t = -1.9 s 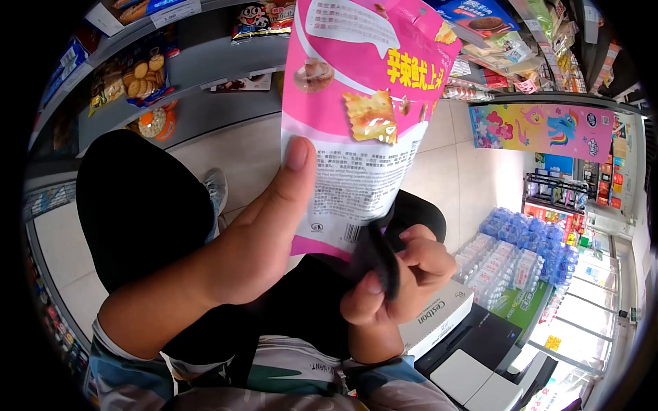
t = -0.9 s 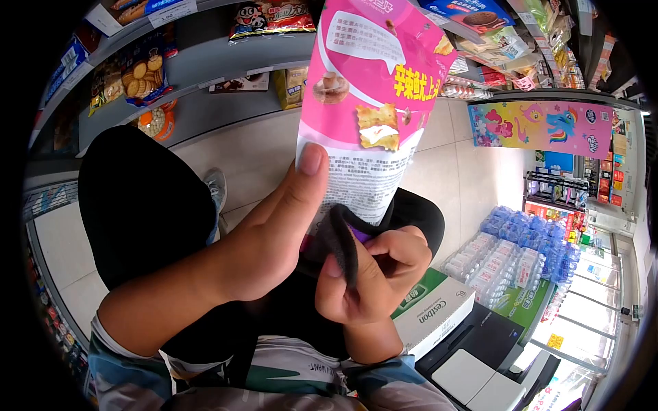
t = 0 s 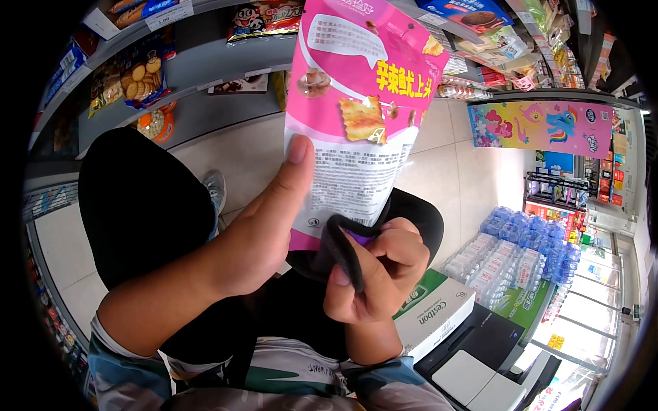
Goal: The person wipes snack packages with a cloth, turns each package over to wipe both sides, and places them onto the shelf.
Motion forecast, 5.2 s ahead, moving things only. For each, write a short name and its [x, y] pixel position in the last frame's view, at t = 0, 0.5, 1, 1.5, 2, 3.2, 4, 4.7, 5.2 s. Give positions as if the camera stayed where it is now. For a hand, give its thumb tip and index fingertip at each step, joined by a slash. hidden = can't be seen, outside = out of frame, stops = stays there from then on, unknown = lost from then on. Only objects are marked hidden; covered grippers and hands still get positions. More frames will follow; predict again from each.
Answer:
pink snack pouch: [355, 121] [355, 118] [353, 110] [327, 97] [338, 116] hidden [329, 118] [334, 142] [328, 164]
purple and gray cloth: [337, 250] [337, 240] [340, 227] [369, 217] [380, 215] [363, 251] [372, 221] [365, 199] [396, 167]
left hand: [298, 127]/[367, 139] [296, 122]/[364, 140] [306, 149]/[354, 147] [269, 153]/[319, 129] [257, 161]/[315, 132] unknown
right hand: [330, 263]/[338, 234] [332, 256]/[339, 224] [335, 240]/[346, 199] [405, 219]/[391, 176] [405, 216]/[389, 179] [405, 241]/[376, 219] [408, 214]/[389, 188] [393, 198]/[364, 214] [414, 169]/[384, 158]

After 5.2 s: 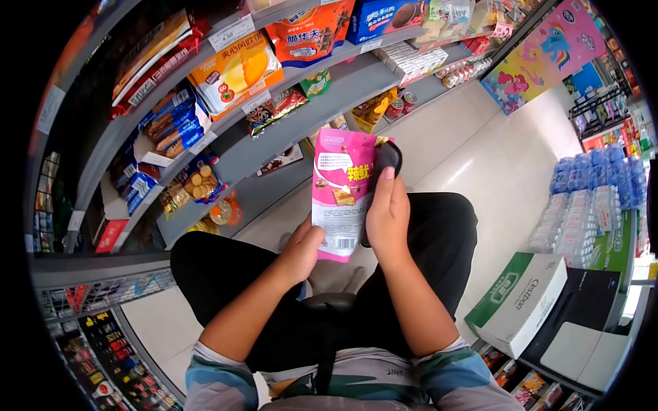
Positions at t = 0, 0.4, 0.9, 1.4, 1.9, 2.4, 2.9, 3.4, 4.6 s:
pink snack pouch: [342, 193] [344, 195] [301, 172] [281, 175] [287, 172] [294, 177] [297, 175] [292, 178] [336, 179]
purple and gray cloth: [382, 175] [395, 177] [335, 159] [321, 166] [361, 223] [354, 245] [354, 242] [353, 245] [349, 277]
left hand: [322, 233]/[339, 214] [321, 230]/[338, 209] [303, 211]/[318, 195] [275, 217]/[298, 199] [248, 215]/[272, 191] [248, 217]/[273, 190] [250, 216]/[278, 189] [252, 194]/[272, 174] [327, 221]/[338, 181]
right hand: [391, 170]/[375, 172] [406, 178]/[381, 174] [312, 219]/[309, 191] [310, 243]/[301, 214] [381, 187]/[368, 190] [355, 206]/[345, 202] [338, 214]/[341, 204] [343, 210]/[343, 203] [317, 222]/[347, 181]

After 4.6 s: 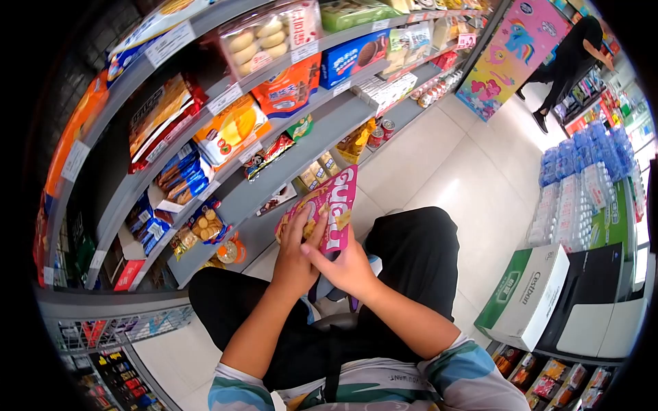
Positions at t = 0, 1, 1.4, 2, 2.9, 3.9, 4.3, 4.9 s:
pink snack pouch: [324, 211] [329, 170] [349, 183] [345, 133] [351, 95] [332, 94] [334, 103] [334, 103]
purple and gray cloth: [344, 291] [399, 178] [433, 172] [406, 183] [390, 201] [389, 202] [391, 202] [363, 199]
left hand: [321, 247]/[325, 212] [305, 178]/[307, 168] [322, 184]/[325, 174] [332, 136]/[330, 139] [340, 87]/[332, 89] [322, 99]/[309, 92] [342, 122]/[331, 107] [324, 220]/[317, 205]
right hand: [312, 248]/[333, 211] [357, 133]/[353, 145] [377, 147]/[386, 157] [359, 166]/[362, 166] [351, 190]/[349, 185] [350, 185]/[346, 172] [352, 191]/[347, 182] [312, 169]/[322, 167]

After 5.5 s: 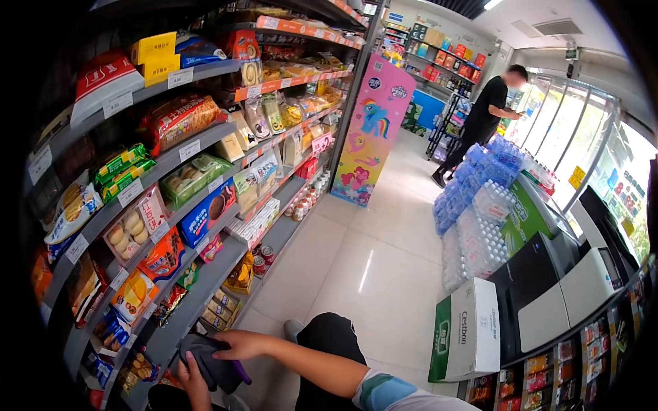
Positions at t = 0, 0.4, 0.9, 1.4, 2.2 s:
purple and gray cloth: [214, 362] [212, 355] [221, 364] [221, 368] [201, 370]
left hand: [188, 352]/[196, 350] [189, 361]/[189, 356] [193, 361]/[202, 366] [213, 372]/[214, 374] [207, 385]/[203, 376]
right hand: [216, 356]/[214, 344] [234, 359]/[232, 348] [228, 334]/[234, 340] [218, 357]/[229, 366] [200, 355]/[200, 364]

